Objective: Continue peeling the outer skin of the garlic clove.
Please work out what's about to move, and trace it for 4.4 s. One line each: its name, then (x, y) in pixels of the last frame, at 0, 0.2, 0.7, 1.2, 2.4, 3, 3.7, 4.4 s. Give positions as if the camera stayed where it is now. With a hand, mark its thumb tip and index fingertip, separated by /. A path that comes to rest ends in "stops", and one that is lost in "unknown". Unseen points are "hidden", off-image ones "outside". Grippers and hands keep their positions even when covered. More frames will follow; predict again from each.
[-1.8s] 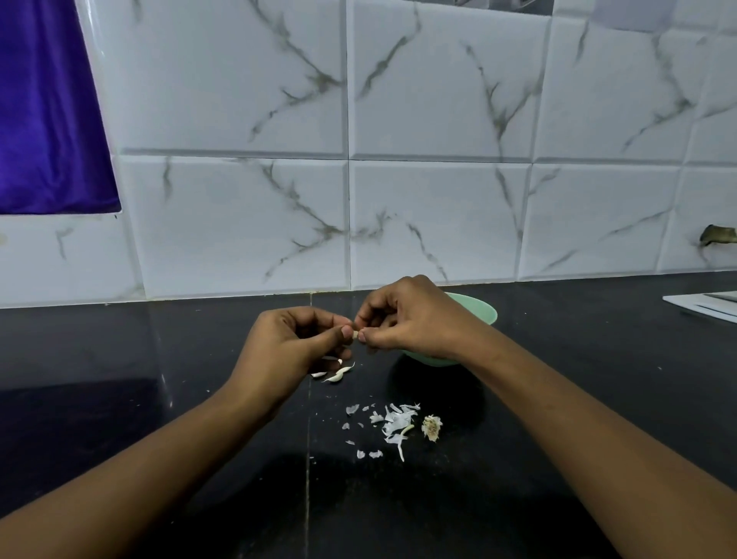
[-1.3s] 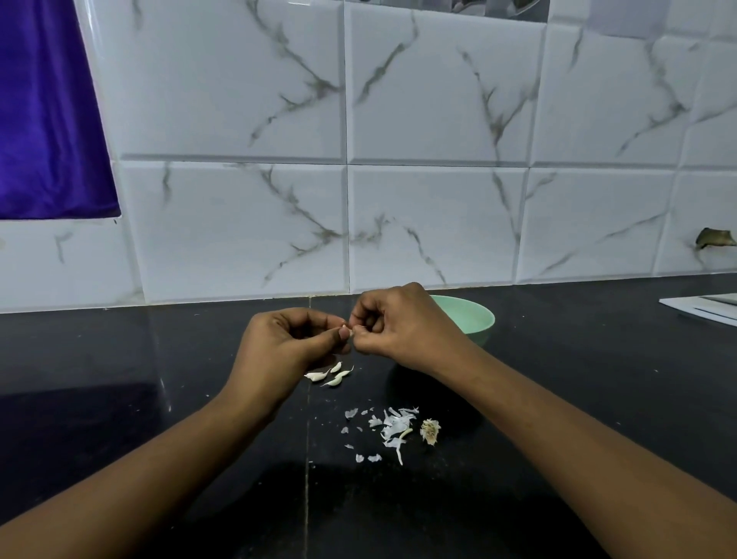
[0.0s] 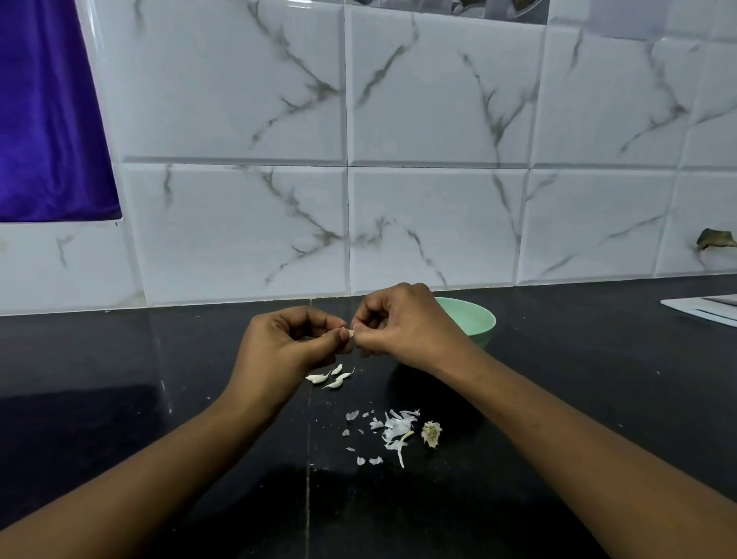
small pale garlic clove: (351, 333) (349, 331) (348, 332) (350, 331) (344, 322) (346, 331) (342, 326) (343, 318)
left hand: (348, 334)/(345, 330) (347, 331)/(344, 326) (346, 334)/(341, 330) (345, 331)/(342, 328) (338, 325)/(336, 321) (344, 333)/(340, 329) (339, 325)/(332, 320) (336, 320)/(331, 315)
right hand: (354, 331)/(352, 336) (355, 334)/(355, 333) (350, 331)/(350, 334) (354, 332)/(354, 335) (350, 320)/(351, 325) (348, 332)/(348, 335) (343, 323)/(343, 330) (352, 314)/(350, 323)

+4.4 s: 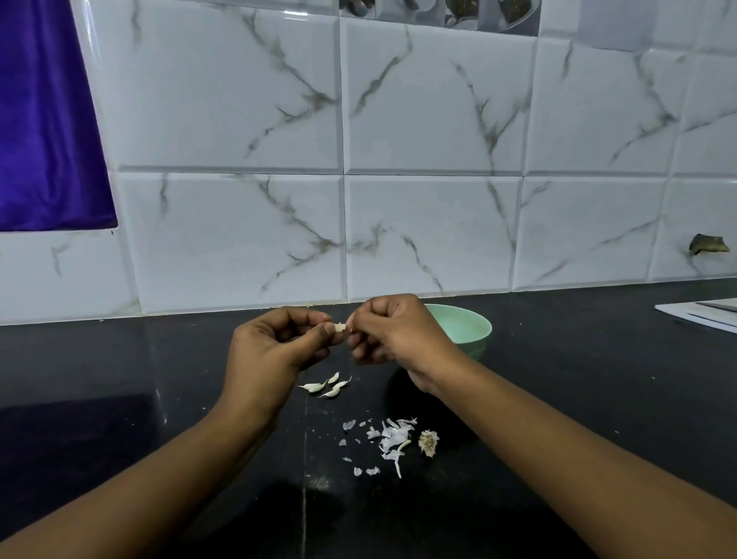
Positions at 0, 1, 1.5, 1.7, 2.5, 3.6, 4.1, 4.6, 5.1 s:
small pale garlic clove: (340, 327) (342, 330) (348, 343) (350, 346) (351, 340) (346, 333) (337, 325) (338, 326) (342, 332)
left hand: (333, 329)/(328, 324) (336, 331)/(331, 327) (342, 345)/(338, 337) (347, 347)/(343, 339) (342, 343)/(339, 336) (343, 344)/(337, 339) (331, 329)/(332, 326) (333, 324)/(341, 326) (342, 322)/(347, 334)
right hand: (349, 323)/(346, 332) (345, 324)/(346, 334) (374, 365)/(383, 352) (371, 335)/(364, 345) (346, 337)/(344, 345) (345, 332)/(345, 339) (349, 332)/(348, 312) (339, 334)/(338, 316) (340, 342)/(340, 325)

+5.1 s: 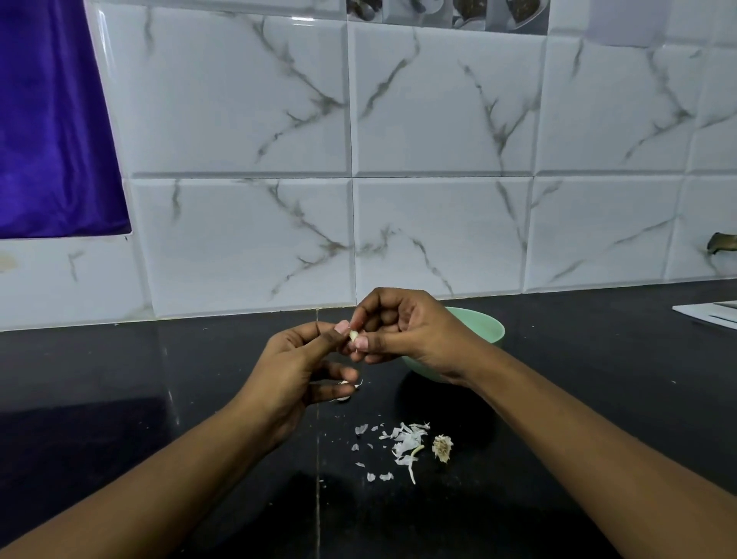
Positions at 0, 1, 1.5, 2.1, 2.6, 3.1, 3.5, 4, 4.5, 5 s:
left hand: (354, 325)/(359, 338) (347, 326)/(342, 349) (349, 323)/(349, 348) (345, 325)/(347, 344) (351, 339)/(355, 342) (354, 342)/(354, 339) (354, 345)/(354, 339) (350, 340)/(350, 337) (347, 339)/(351, 339) (348, 333)/(353, 339)
right hand: (352, 346)/(352, 329) (351, 354)/(348, 335) (351, 350)/(359, 341) (358, 346)/(358, 322) (352, 336)/(360, 325) (381, 332)/(394, 327) (386, 287)/(371, 321) (349, 338)/(352, 342) (350, 341)/(349, 344) (363, 323)/(378, 325)

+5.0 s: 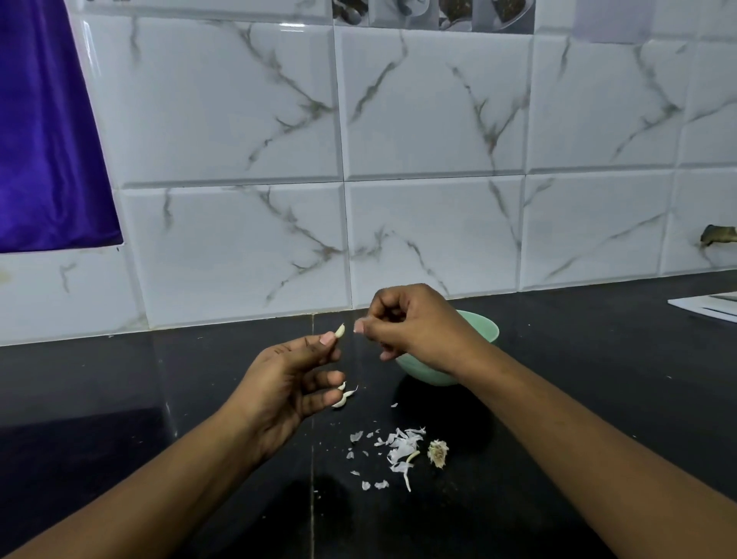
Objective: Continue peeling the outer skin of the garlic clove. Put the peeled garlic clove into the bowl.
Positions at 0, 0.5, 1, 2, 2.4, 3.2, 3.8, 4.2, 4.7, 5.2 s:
small pale garlic clove: (340, 331) (340, 333) (343, 339) (347, 341) (342, 344) (343, 356) (344, 356) (372, 340) (432, 297) hidden
left hand: (338, 340)/(344, 346) (338, 336)/(345, 341) (339, 337)/(349, 348) (343, 341)/(354, 355) (335, 341)/(345, 353) (336, 349)/(346, 362) (340, 346)/(348, 366) (324, 344)/(334, 362) (327, 352)/(335, 370) (343, 376)/(324, 392)
right hand: (354, 329)/(369, 331) (342, 346)/(333, 326) (346, 341)/(337, 335) (344, 354)/(349, 340) (346, 344)/(348, 347) (346, 370)/(339, 356) (346, 361)/(349, 355) (362, 334)/(353, 346) (439, 299)/(423, 278) (368, 385)/(385, 375)

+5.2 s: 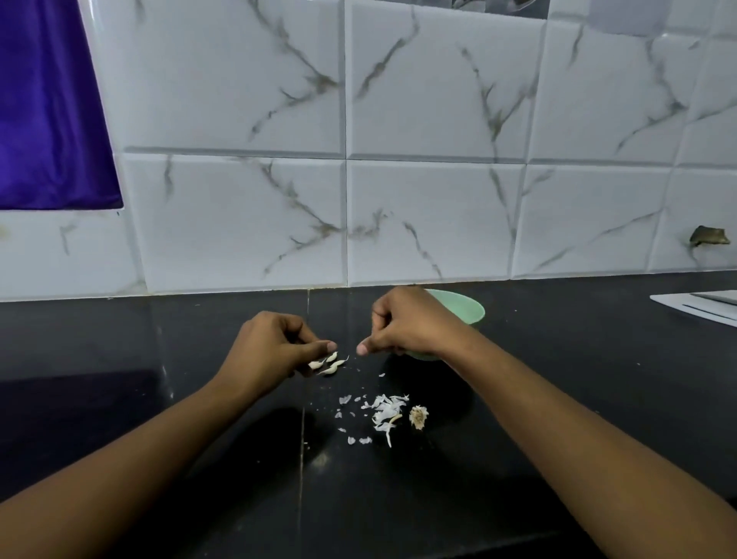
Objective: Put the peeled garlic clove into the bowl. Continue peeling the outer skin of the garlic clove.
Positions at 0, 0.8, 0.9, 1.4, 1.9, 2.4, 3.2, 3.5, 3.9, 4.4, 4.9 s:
slender garlic clove with pointed tip: (339, 363) (339, 363) (337, 364) (332, 336) (330, 329) (322, 333) (321, 324) (320, 322) (319, 318) (326, 321) (326, 317)
left hand: (336, 344)/(317, 358) (304, 323)/(304, 344) (300, 320)/(302, 340) (319, 345)/(324, 340) (323, 326)/(324, 332) (311, 327)/(322, 336) (309, 321)/(322, 328) (310, 322)/(322, 326) (309, 315)/(323, 321) (325, 326)/(323, 326) (317, 316)/(324, 320)
right hand: (358, 354)/(375, 345) (353, 341)/(341, 345) (348, 357)/(336, 355) (339, 336)/(332, 338) (333, 331)/(332, 333) (328, 329)/(323, 325) (329, 327)/(324, 320) (330, 326)/(325, 319) (330, 323)/(326, 317) stops

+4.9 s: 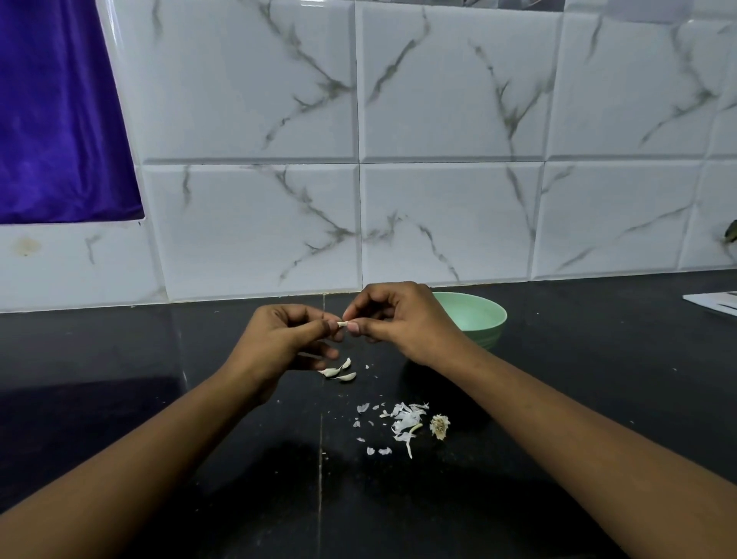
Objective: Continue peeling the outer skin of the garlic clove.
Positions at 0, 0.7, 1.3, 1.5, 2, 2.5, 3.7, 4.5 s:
slender garlic clove with pointed tip: (342, 324) (346, 319) (341, 323) (344, 322) (339, 324) (339, 322) (368, 314) (360, 326)
left hand: (333, 322)/(340, 326) (336, 322)/(342, 328) (334, 321)/(338, 329) (338, 319)/(345, 329) (333, 320)/(334, 327) (329, 322)/(332, 328) (364, 353)/(362, 350) (354, 327)/(358, 331)
right hand: (347, 327)/(345, 320) (347, 323)/(353, 313) (339, 332)/(340, 321) (340, 331)/(341, 320) (334, 330)/(340, 322) (342, 325)/(336, 322) (368, 316)/(364, 310) (354, 315)/(356, 328)

